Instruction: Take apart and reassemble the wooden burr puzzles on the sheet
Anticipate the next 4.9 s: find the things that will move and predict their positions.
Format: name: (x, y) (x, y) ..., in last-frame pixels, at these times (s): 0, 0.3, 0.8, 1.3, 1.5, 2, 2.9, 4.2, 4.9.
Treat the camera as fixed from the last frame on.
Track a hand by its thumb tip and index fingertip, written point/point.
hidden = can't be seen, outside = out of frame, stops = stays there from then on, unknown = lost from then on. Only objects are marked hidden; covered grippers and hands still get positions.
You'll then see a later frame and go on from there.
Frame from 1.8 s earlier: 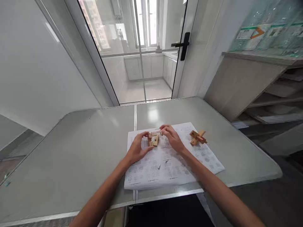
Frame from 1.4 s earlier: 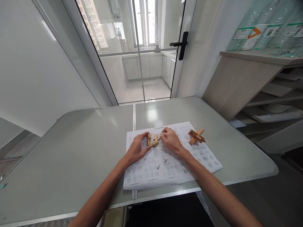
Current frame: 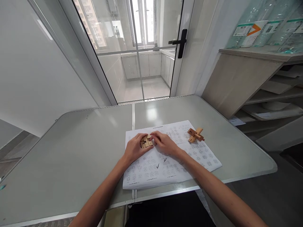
light wooden burr puzzle pieces: (147, 143) (136, 136) (132, 135) (129, 136) stops
brown wooden cross puzzle: (196, 136) (196, 136) (196, 136) (196, 136) (196, 136) (185, 131) (152, 141) stops
left hand: (152, 146)/(149, 137) (142, 138)/(136, 129) (137, 135)/(128, 128) (145, 141)/(143, 143) (147, 142)/(146, 145) (149, 143)/(147, 144) (155, 153)/(150, 133) (153, 151)/(149, 133) (154, 153)/(150, 133)
right hand: (154, 138)/(150, 136) (155, 138)/(151, 136) (155, 139)/(151, 139) (182, 133)/(179, 132) (204, 134)/(207, 131) (189, 131)/(190, 133) (156, 141)/(156, 140) (159, 138)/(156, 137) (157, 139)/(160, 145)

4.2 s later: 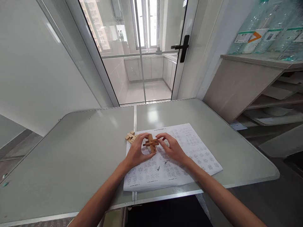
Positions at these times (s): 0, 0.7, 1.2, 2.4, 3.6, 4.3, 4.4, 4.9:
left hand: (154, 153)/(151, 135) (155, 155)/(151, 135) (156, 156)/(152, 137) (155, 155)/(151, 136) (149, 145)/(145, 130) (147, 143)/(139, 133) (147, 143)/(140, 133) (146, 144)/(142, 135)
right hand: (160, 140)/(157, 139) (158, 141)/(161, 147) (158, 142)/(160, 148) (159, 143)/(159, 146) (159, 142)/(160, 145) (162, 137)/(162, 141) stops

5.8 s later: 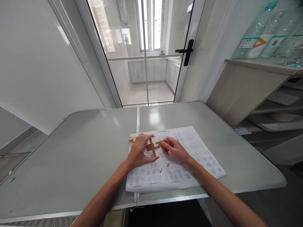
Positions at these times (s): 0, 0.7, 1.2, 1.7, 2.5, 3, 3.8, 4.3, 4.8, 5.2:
brown wooden cross puzzle: (152, 147) (153, 144) (153, 144) (152, 140) (146, 140) stops
left hand: (158, 157)/(155, 136) (155, 152)/(152, 135) (156, 153)/(152, 136) (153, 149)/(147, 133) (150, 147)/(144, 134) (148, 148)/(143, 131) (143, 139)/(138, 127) (130, 133)/(131, 133) (143, 150)/(138, 136) (140, 147)/(137, 135)
right hand: (162, 142)/(164, 146) (165, 138)/(167, 143) (164, 139)/(166, 144) (170, 134)/(172, 140) (162, 141)/(163, 143) (152, 143)/(151, 144) (159, 143)/(156, 144) (171, 142)/(170, 144) (172, 139)/(171, 141) (172, 139)/(171, 141)

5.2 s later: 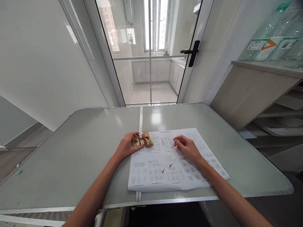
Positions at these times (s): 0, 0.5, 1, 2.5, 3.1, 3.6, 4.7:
light wooden burr puzzle pieces: (137, 141) (138, 142) (138, 142) (135, 140) (173, 149) (174, 147) (177, 146)
brown wooden cross puzzle: (148, 139) (148, 139) (148, 139) (148, 139) (148, 139) (150, 143) (140, 141)
left hand: (143, 146)/(140, 135) (141, 150)/(137, 135) (143, 147)/(140, 137) (141, 145)/(137, 135) (182, 157)/(180, 141) (158, 145)/(157, 136) (170, 156)/(172, 141)

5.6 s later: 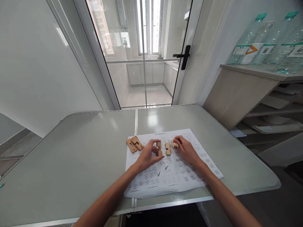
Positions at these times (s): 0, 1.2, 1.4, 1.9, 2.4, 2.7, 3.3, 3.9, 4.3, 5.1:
light wooden burr puzzle pieces: (166, 148) (162, 153) (162, 152) (162, 153) (162, 154) (163, 155) (161, 148) (160, 145) stops
left hand: (164, 158)/(161, 143) (166, 162)/(165, 147) (167, 161)/(164, 147) (170, 163)/(166, 146) (171, 165)/(167, 148) (171, 166)/(167, 149) (168, 156)/(157, 144) (166, 152)/(159, 140) (168, 154)/(163, 142) (167, 152)/(159, 139)
right hand: (174, 139)/(174, 143) (165, 152)/(169, 153) (165, 151)/(169, 154) (166, 151)/(173, 156) (167, 150)/(174, 157) (167, 149)/(174, 159) (167, 147)/(169, 144) (168, 152)/(168, 139) (167, 152)/(166, 142) (166, 152)/(163, 137)

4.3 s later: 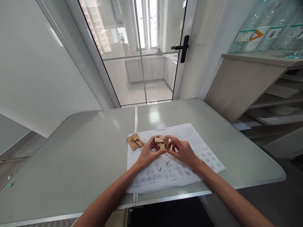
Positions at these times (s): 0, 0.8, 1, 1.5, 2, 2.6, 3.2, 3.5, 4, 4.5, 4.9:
left hand: (167, 150)/(162, 138) (167, 148)/(158, 135) (164, 145)/(156, 134) (163, 143)/(155, 133) (164, 145)/(155, 133) (164, 144)/(155, 133) (162, 142)/(155, 133) (162, 142)/(155, 133) (165, 145)/(156, 133) (168, 149)/(159, 135) (168, 150)/(160, 136)
right hand: (167, 148)/(165, 138) (165, 148)/(163, 133) (166, 150)/(163, 136) (174, 140)/(166, 140) (175, 132)/(175, 147) (168, 144)/(163, 144) (163, 149)/(165, 152) (168, 143)/(174, 145) (169, 140)/(166, 137) (167, 144)/(169, 145) (168, 146)/(167, 143)

